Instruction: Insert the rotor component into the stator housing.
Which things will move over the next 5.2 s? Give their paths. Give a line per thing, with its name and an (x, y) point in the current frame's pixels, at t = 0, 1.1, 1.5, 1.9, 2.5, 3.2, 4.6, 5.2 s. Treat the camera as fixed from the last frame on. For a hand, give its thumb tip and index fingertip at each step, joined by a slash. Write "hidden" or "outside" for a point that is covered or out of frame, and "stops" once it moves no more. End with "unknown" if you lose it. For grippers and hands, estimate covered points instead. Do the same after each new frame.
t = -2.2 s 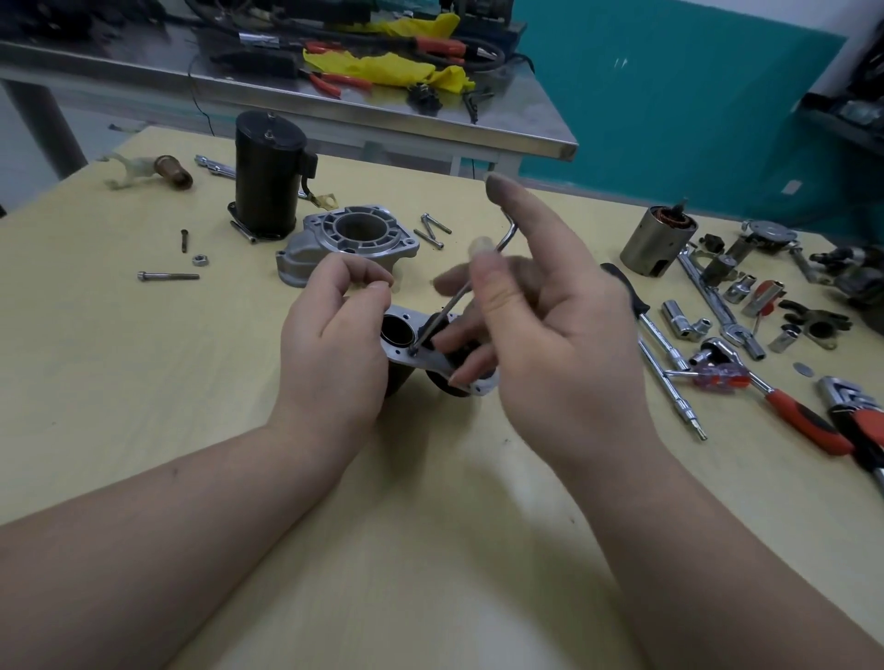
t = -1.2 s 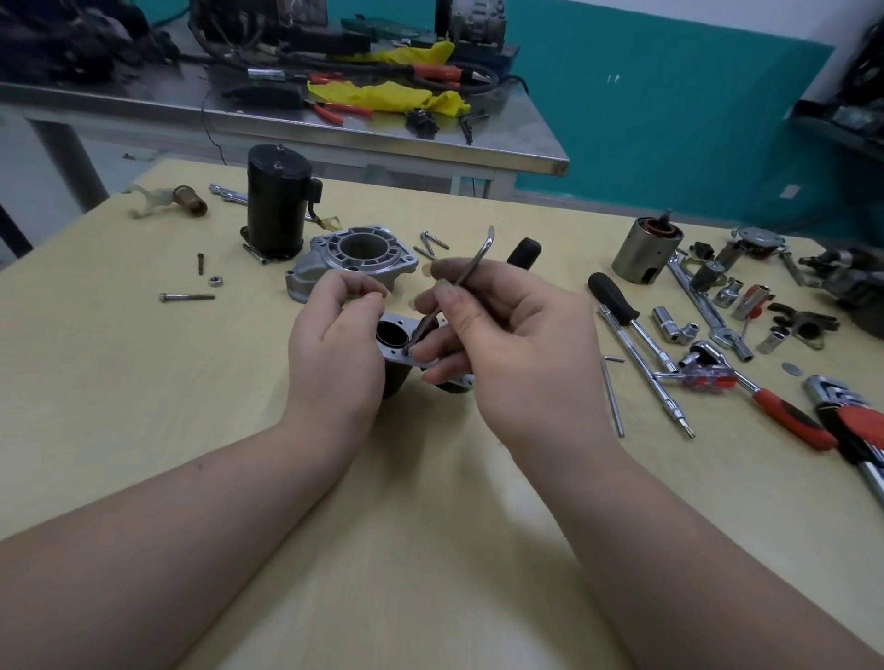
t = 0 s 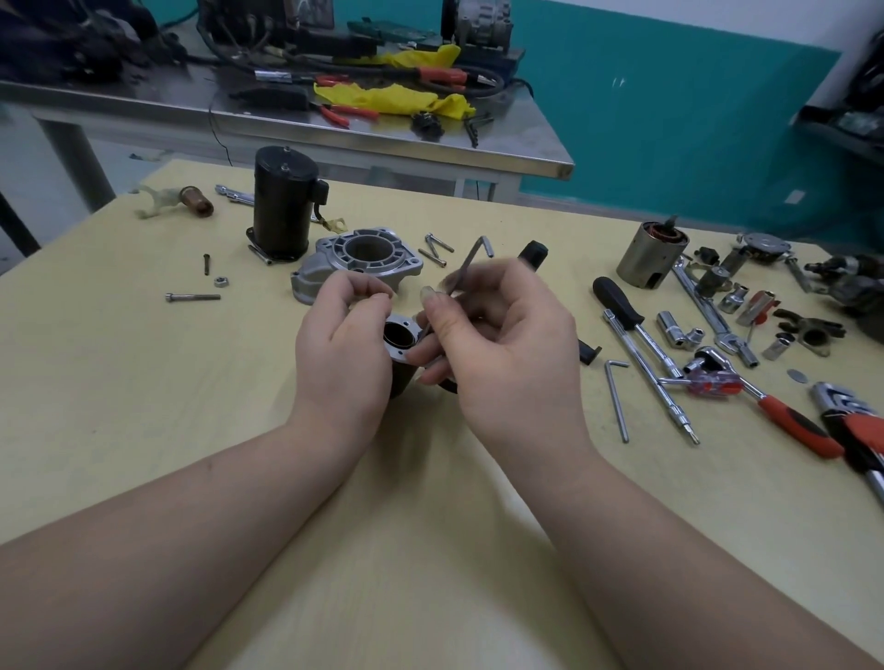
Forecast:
silver hex key: (457, 278) (455, 279) (437, 314) (455, 302) (454, 304) (453, 305) (515, 285) (492, 312)
starter drive assembly with pinion and solenoid: (406, 355) (439, 358) (430, 362) (439, 361) (432, 362) (442, 365) (397, 400) (391, 393)
left hand: (380, 298)/(394, 297) (386, 300)/(396, 301) (387, 301)/(400, 301) (381, 301)/(394, 302) (385, 300)/(397, 300) (389, 303)/(401, 303) (397, 321)/(416, 295) (376, 289)/(389, 347)
right hand: (431, 302)/(450, 283) (467, 239)/(451, 248) (454, 253)/(450, 213) (455, 215)/(439, 239) (465, 265)/(472, 216) (460, 232)/(456, 259) (533, 266)/(529, 259) (426, 357)/(433, 357)

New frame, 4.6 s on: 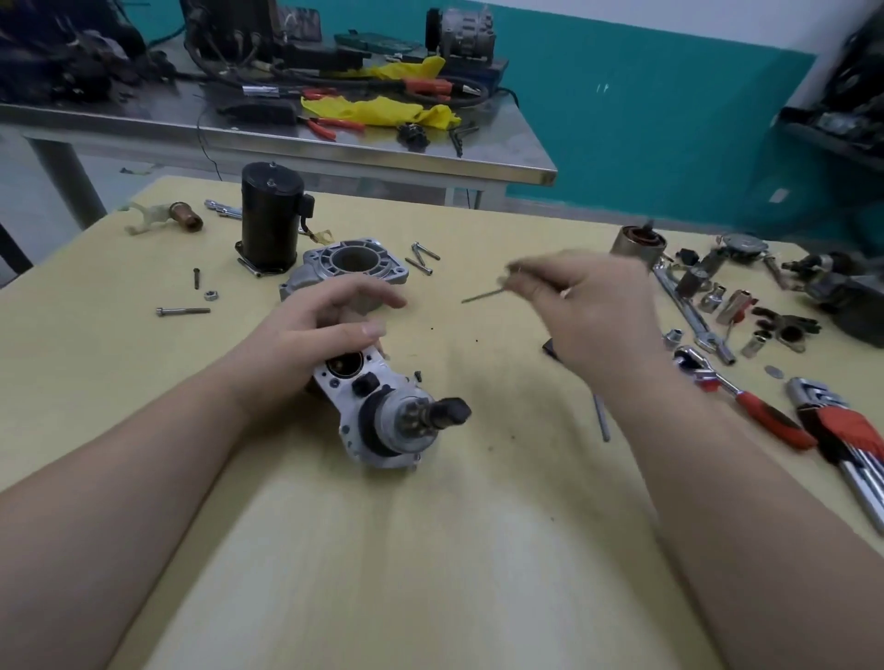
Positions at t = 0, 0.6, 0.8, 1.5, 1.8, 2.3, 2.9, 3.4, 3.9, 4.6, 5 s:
silver hex key: (495, 292) (475, 318) stops
starter drive assembly with pinion and solenoid: (383, 406) (377, 399) (378, 400) (384, 404) (404, 405) stops
small dark screw: hidden hidden hidden (392, 352) (417, 342) (419, 341) (398, 364) hidden hidden hidden hidden
left hand: (381, 330)/(399, 304) (360, 299)/(374, 355) (359, 291)/(377, 352) (371, 297)/(384, 346) (384, 287)/(401, 354) (382, 290)/(401, 359) (390, 289)/(403, 357) (392, 287)/(404, 354) (386, 287)/(400, 350) (404, 313)/(397, 357) (415, 357)/(396, 371)
right hand: (511, 273)/(508, 266) (412, 364)/(419, 363) (423, 354)/(421, 358) (401, 364)/(390, 324) (420, 340)/(419, 332) (426, 343)/(420, 335) (402, 371)/(411, 361) (388, 371)/(403, 350) (410, 347)/(406, 345) (381, 338)/(437, 376) (497, 330)/(511, 346)

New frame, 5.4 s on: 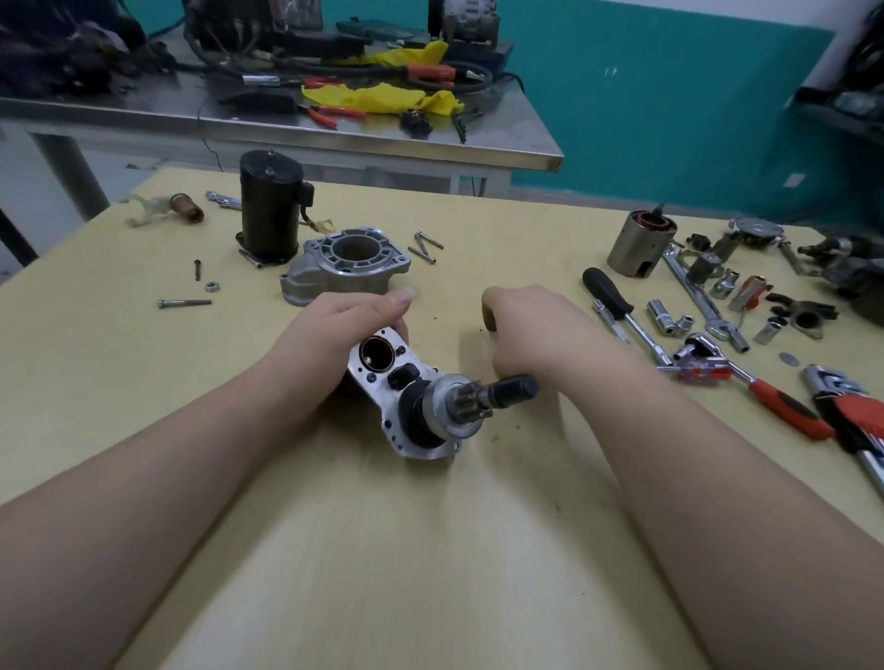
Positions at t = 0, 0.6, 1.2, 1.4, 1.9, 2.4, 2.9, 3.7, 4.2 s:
silver hex key: (503, 316) (525, 268) (463, 295) (466, 292) (456, 299) (454, 299) (453, 296) (446, 294) (454, 298)
left hand: (414, 292)/(398, 350) (394, 269)/(404, 340) (390, 266)/(404, 336) (391, 266)/(405, 336) (391, 264)/(405, 335) (405, 285)/(414, 322) (410, 317)/(403, 343) (394, 268)/(403, 331) (397, 267)/(404, 332)
right hand: (518, 340)/(502, 329) (490, 277)/(475, 271) (458, 303)/(462, 295) (462, 299)/(465, 292) (439, 315)/(445, 303) (418, 324)/(441, 308) (436, 314)/(425, 295) (412, 320)/(432, 303) (413, 328)/(429, 318)

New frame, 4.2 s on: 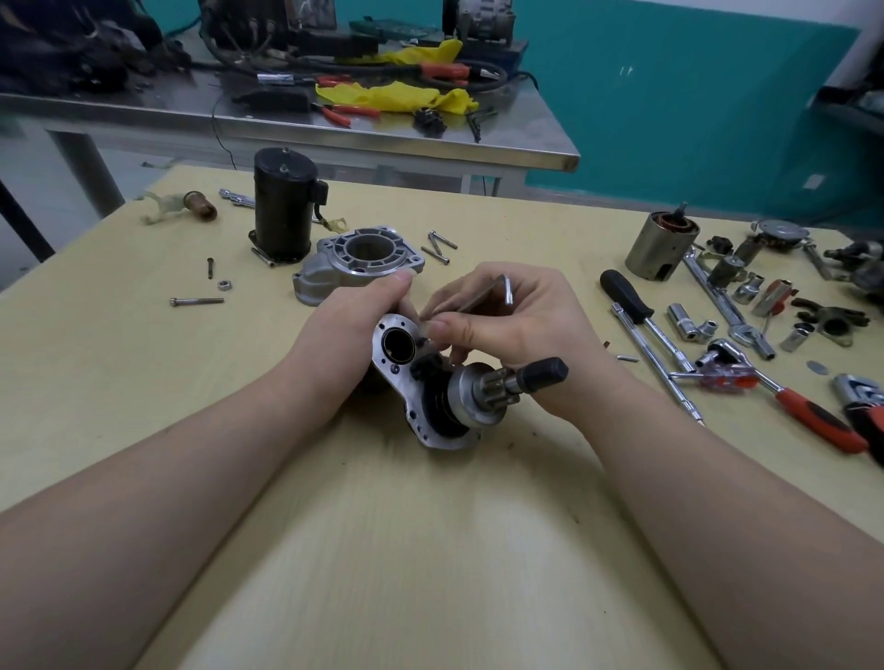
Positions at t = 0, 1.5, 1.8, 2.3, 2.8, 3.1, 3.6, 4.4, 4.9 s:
silver hex key: (472, 301) (491, 304) (472, 307) (471, 310) (461, 326) (454, 325) (457, 315) (465, 303) (454, 300)
left hand: (413, 268)/(419, 334) (419, 308)/(429, 331) (415, 311)/(420, 342) (416, 312)/(422, 339) (416, 311)/(402, 340) (420, 298)/(432, 327) (441, 335)/(440, 340) (400, 250)/(433, 337) (402, 249)/(431, 332)
right hand: (430, 331)/(446, 321) (498, 289)/(484, 259) (479, 296)/(467, 261) (484, 301)/(464, 271) (474, 305)/(444, 303) (474, 311)/(439, 310) (441, 297)/(442, 297) (479, 262)/(529, 301) (446, 239)/(515, 298)

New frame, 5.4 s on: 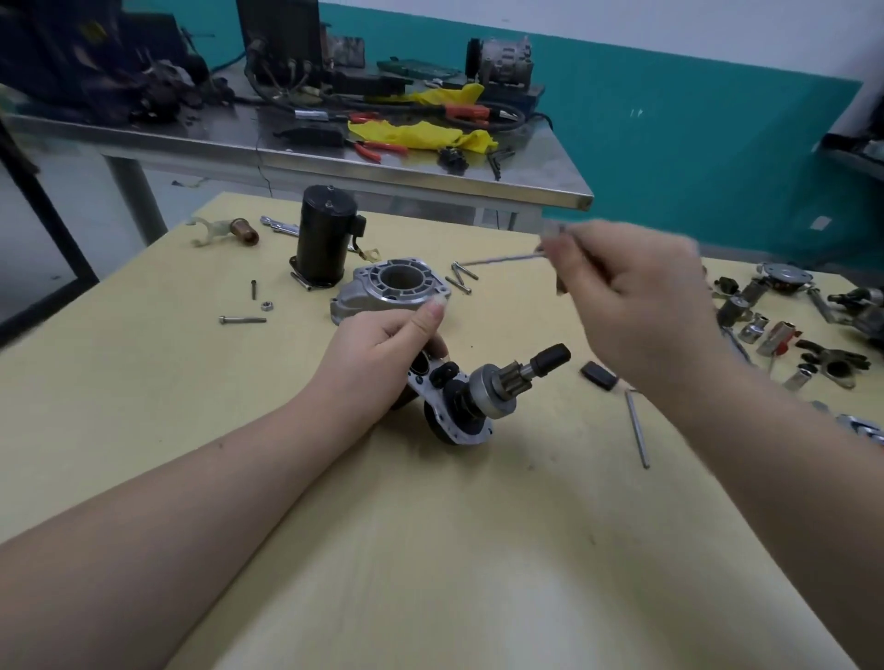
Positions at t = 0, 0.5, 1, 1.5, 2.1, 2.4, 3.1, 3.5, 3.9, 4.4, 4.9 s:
silver hex key: (514, 258) (506, 373) (506, 373) (506, 373) (506, 373) (506, 373) hidden hidden hidden hidden hidden
starter drive assembly with pinion and solenoid: (453, 391) (376, 364) (392, 364) (394, 370) (395, 363) (478, 287) (499, 271) (512, 298) (480, 319) (468, 368) (491, 386)
copper plunger with white plastic fork: (228, 229) (228, 229) (228, 229) (222, 250) (575, 270) (551, 317) (471, 363) (495, 346) (489, 329) (456, 320) (486, 342)
left hand: (438, 298)/(444, 355) (346, 329)/(356, 306) (344, 390)/(364, 342) (353, 376)/(353, 360) (370, 353)/(336, 370) (429, 250)/(381, 263) (519, 294)/(425, 287) (547, 353)/(462, 318) (507, 336)/(449, 340) (459, 288)/(487, 348) (469, 353)/(496, 399)
right hand: (550, 241)/(549, 275) (483, 330)/(480, 340) (200, 196)/(233, 219) (219, 245)/(212, 237) (573, 253)/(539, 257) (560, 326)/(543, 304) (492, 339)/(472, 361) (520, 310)/(495, 325) (509, 320)/(476, 349) (499, 328)/(498, 279) (513, 337)/(504, 310)

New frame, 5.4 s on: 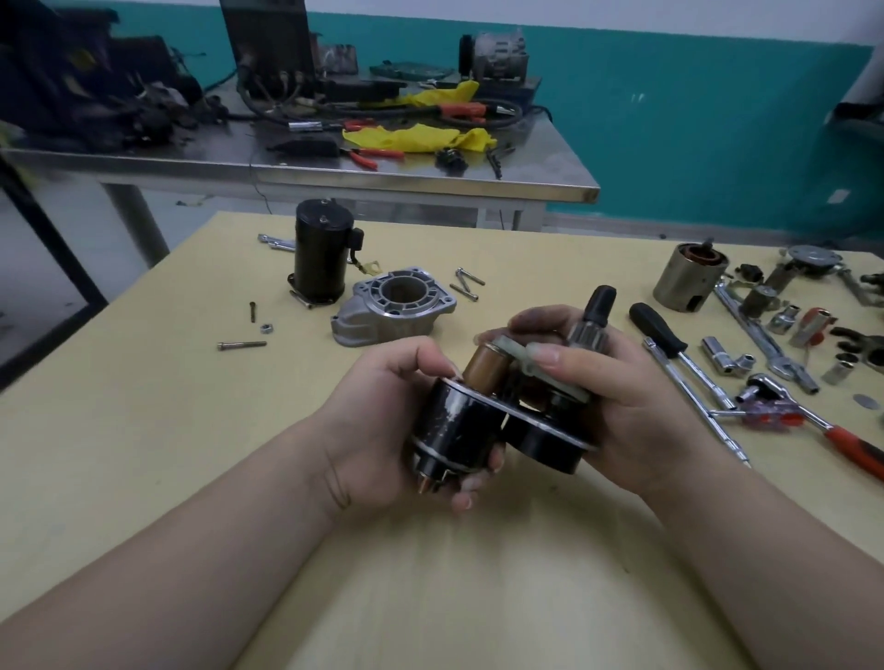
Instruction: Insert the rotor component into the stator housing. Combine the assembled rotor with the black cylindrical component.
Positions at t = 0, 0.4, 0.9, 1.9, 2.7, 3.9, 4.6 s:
starter drive assembly with pinion and solenoid: (506, 414) (494, 395) (499, 384) (480, 382) (494, 390) (430, 414) (389, 445)
copper plunger with white plastic fork: (497, 361) (492, 347) (496, 352) (448, 345) (470, 362) (390, 417) hidden
black cylindrical motor housing: (322, 251) (322, 251) (322, 251) (322, 251) (322, 251) (213, 206) (244, 280)
left hand: (464, 384)/(509, 430) (460, 357)/(497, 397) (453, 295)/(496, 340) (442, 318)/(500, 369) (453, 329)/(464, 373) (155, 158)/(218, 205) (290, 269)/(359, 272)
right hand: (531, 358)/(512, 327) (516, 328)/(523, 306) (468, 351)/(492, 296) (508, 341)/(488, 332) (517, 358)/(507, 327) (383, 356)/(386, 359) (293, 377)/(297, 201)

